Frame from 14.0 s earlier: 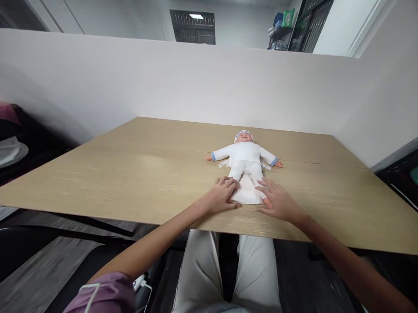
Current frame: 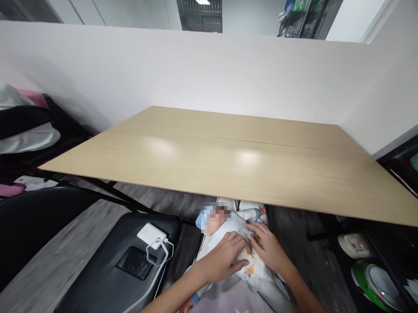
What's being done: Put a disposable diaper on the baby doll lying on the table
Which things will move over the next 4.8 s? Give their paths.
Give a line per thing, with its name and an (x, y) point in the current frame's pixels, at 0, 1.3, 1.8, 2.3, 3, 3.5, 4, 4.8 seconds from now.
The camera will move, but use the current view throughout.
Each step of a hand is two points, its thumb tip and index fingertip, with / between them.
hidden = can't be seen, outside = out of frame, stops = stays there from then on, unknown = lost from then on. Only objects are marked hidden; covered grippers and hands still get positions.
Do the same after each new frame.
baby doll in white outfit: (236, 245) (237, 244) (230, 245) (228, 248) (227, 251) (228, 251) (227, 252) (222, 254)
white disposable diaper: (257, 265) hidden hidden hidden (259, 220) (260, 223) (260, 219) (260, 219)
left hand: (248, 266)/(250, 257) (271, 258)/(274, 241) (265, 254)/(268, 242) (261, 269)/(263, 256) (257, 269)/(260, 257) (256, 270)/(260, 258) (257, 269)/(260, 257) (258, 263)/(256, 260)

